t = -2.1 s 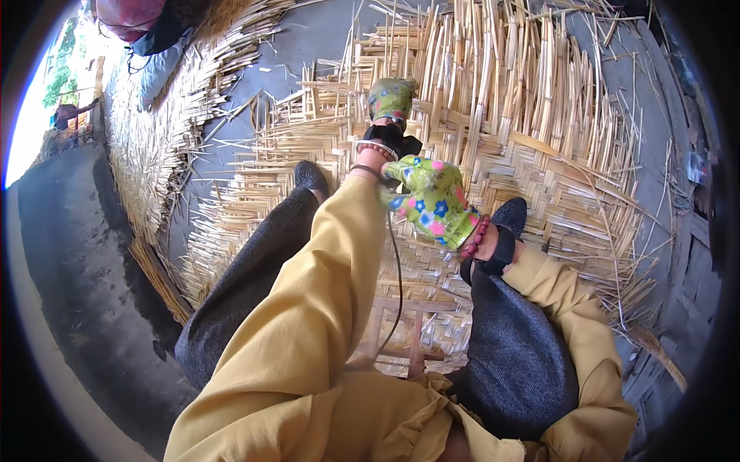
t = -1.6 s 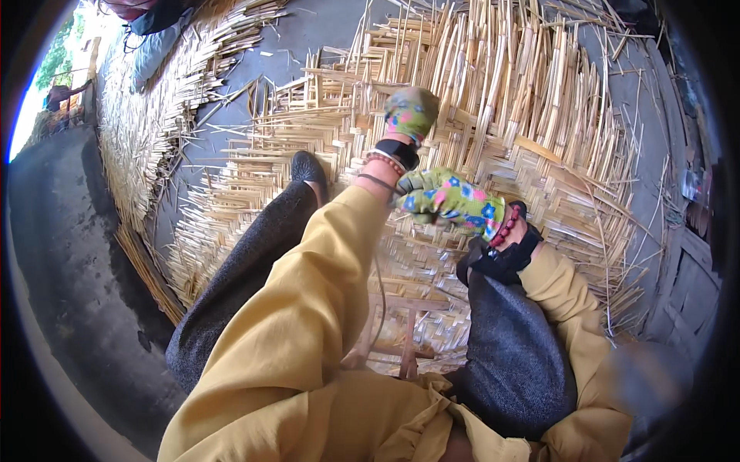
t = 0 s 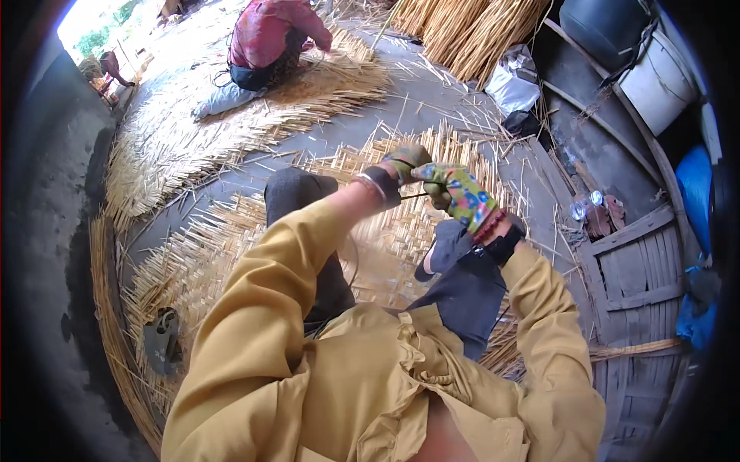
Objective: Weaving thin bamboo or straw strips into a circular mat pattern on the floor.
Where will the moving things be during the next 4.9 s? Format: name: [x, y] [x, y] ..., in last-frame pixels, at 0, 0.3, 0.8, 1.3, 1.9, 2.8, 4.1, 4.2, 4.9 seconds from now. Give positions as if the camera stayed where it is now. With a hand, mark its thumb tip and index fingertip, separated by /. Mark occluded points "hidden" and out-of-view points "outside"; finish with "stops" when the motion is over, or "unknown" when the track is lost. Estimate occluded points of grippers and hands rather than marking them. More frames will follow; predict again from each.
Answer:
left hand: [432, 172]/[424, 175] [448, 166]/[464, 161] [431, 193]/[444, 179] [398, 106]/[417, 115] [381, 179]/[382, 180] [390, 191]/[388, 190] [371, 174]/[365, 176] [372, 174]/[366, 175] [376, 171]/[373, 175]
right hand: [421, 173]/[419, 178] [418, 205]/[400, 197] [421, 226]/[408, 200] [446, 150]/[440, 145] [433, 188]/[429, 184] [405, 188]/[402, 185] [400, 182]/[402, 183] stops

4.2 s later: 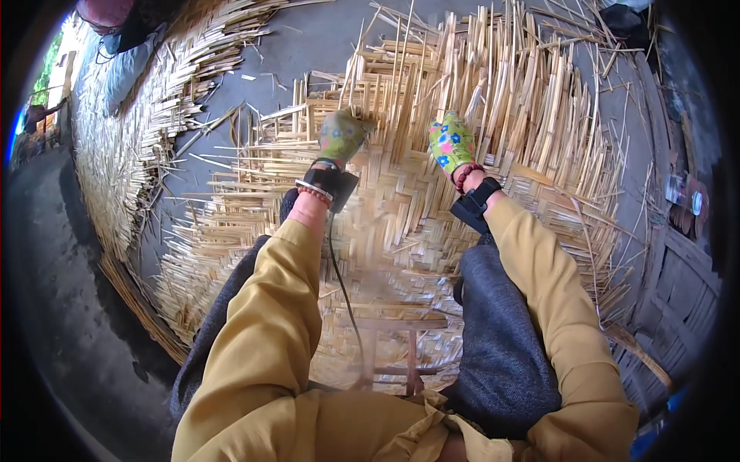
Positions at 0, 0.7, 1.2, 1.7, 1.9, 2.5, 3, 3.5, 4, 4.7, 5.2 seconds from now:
left hand: [374, 123]/[363, 121] [381, 122]/[376, 124] [377, 125]/[374, 124] [381, 127]/[377, 126] [384, 131]/[376, 128] [354, 113]/[351, 97] [331, 138]/[329, 127] [357, 145]/[352, 125] [422, 172]/[429, 139] [445, 190]/[454, 142] [492, 178]/[493, 161]
right hand: [433, 125]/[439, 126] [426, 125]/[438, 124] [445, 120]/[438, 114] [436, 133]/[433, 138] [440, 128]/[434, 126] [432, 126]/[438, 105] [391, 127]/[435, 100] [426, 139]/[446, 107] [493, 167]/[497, 147] [513, 175]/[520, 160] [505, 303]/[524, 292]

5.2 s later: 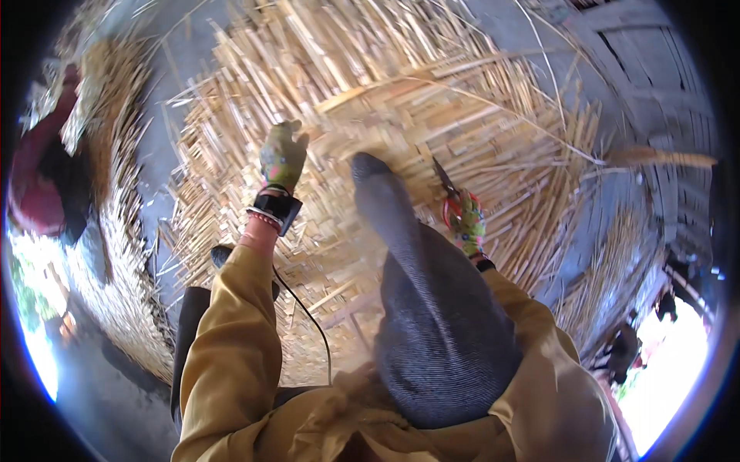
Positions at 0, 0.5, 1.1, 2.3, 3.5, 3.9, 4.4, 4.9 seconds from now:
red-handled scissors: [451, 196] [466, 218] [486, 139] [443, 190] stops
long tapered bamboo strip: [430, 82] [452, 88] [463, 100] [405, 41] stops
left hand: [306, 136]/[299, 123] [381, 92]/[370, 74] [457, 101]/[448, 96] [325, 93]/[320, 95] [319, 96]/[317, 86] [319, 94]/[316, 87] [326, 91]/[326, 88] [314, 82]/[316, 78]
right hand: [456, 217]/[464, 193] [463, 219]/[474, 202] [484, 136]/[474, 135] [372, 67]/[382, 55] [354, 54]/[340, 60] [341, 66]/[336, 72] [363, 65]/[361, 66] [387, 63]/[380, 57]

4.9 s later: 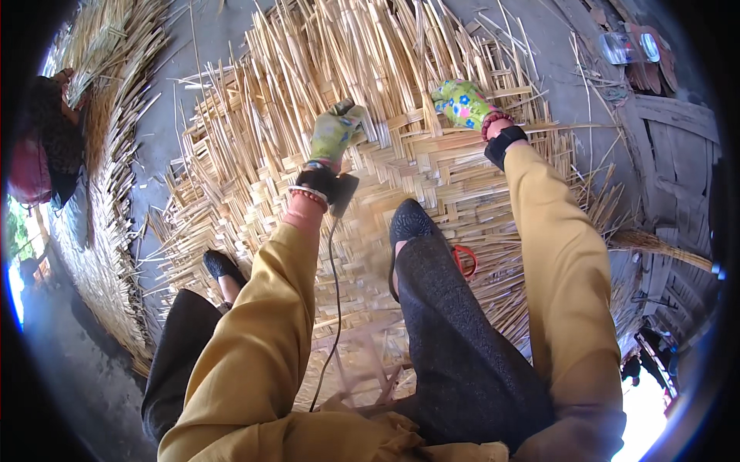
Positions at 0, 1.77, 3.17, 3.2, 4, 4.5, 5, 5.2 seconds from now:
long flat bamboo strip: hidden hidden hidden hidden [590, 383] [590, 383] [583, 299] [584, 312]
left hand: [354, 106]/[357, 101] [264, 134]/[272, 132] [60, 317]/[55, 319] [59, 317]/[55, 319] [73, 394]/[54, 320] [198, 388]/[204, 342] [243, 326]/[248, 288] [264, 331]/[271, 294]
right hand: [437, 103]/[431, 94] [335, 252]/[325, 231] outside outside [571, 361]/[568, 347] [498, 228]/[499, 219] [510, 213]/[507, 218] [518, 219]/[511, 225]

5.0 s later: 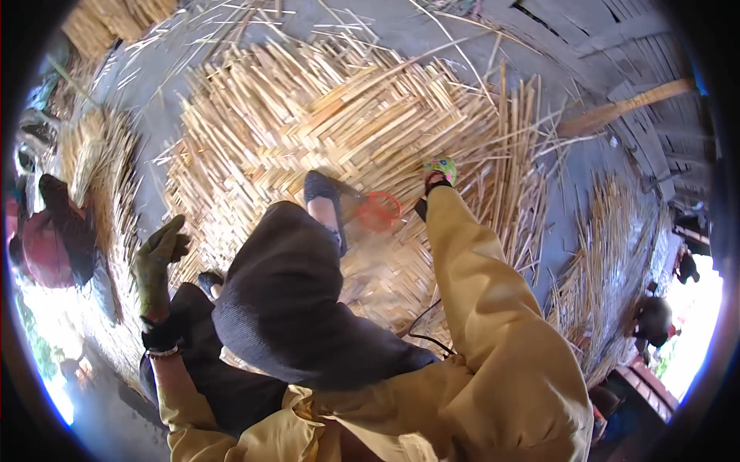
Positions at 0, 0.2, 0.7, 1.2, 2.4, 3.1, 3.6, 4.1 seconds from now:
long flat bamboo strip: [468, 158] [461, 162] [47, 342] [92, 389] hidden [100, 278] hidden hidden
left hand: [172, 232]/[179, 220] [178, 227]/[188, 217] [122, 234]/[135, 201] [95, 264]/[101, 237] [91, 261]/[93, 227] [227, 223]/[226, 223] [224, 171]/[229, 168] [212, 153]/[220, 150]
right hand: [428, 154]/[430, 161] [432, 153]/[431, 162] [213, 173]/[196, 148] [139, 240]/[121, 226] [123, 251]/[126, 242] [288, 168]/[289, 162] [275, 113]/[269, 108] [266, 124]/[273, 112]

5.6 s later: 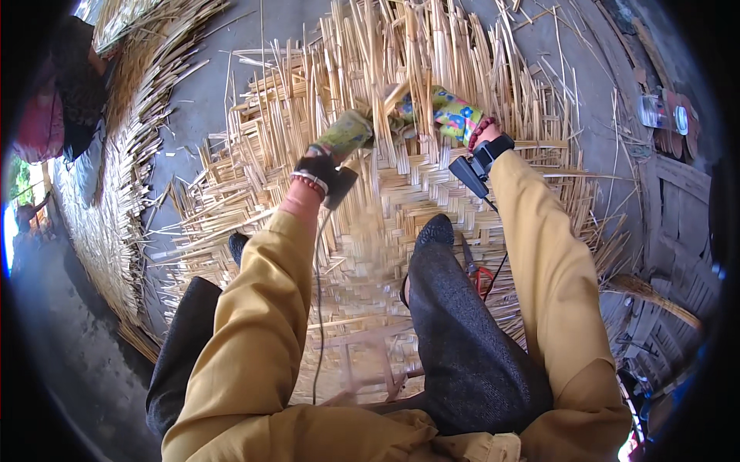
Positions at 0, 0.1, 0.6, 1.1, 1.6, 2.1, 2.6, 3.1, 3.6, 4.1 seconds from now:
long flat bamboo strip: hidden hidden [418, 139] [418, 142] [416, 140] [413, 141] [355, 161] [370, 159] stops
left hand: [369, 127]/[374, 122] [369, 127]/[373, 121] [364, 144]/[363, 139] [366, 140]/[364, 141] [357, 144]/[355, 145] [347, 150]/[347, 146] [397, 144]/[374, 108] [392, 122]/[372, 94] [427, 132]/[426, 133] [421, 127]/[420, 124]
right hand: [420, 105]/[405, 105] [420, 114]/[410, 112] [474, 129]/[471, 128] [449, 115]/[443, 113] [457, 133]/[451, 125] [447, 130]/[445, 124] [441, 150]/[443, 145] [423, 114]/[429, 103] [443, 133]/[442, 119] [448, 119]/[448, 114]

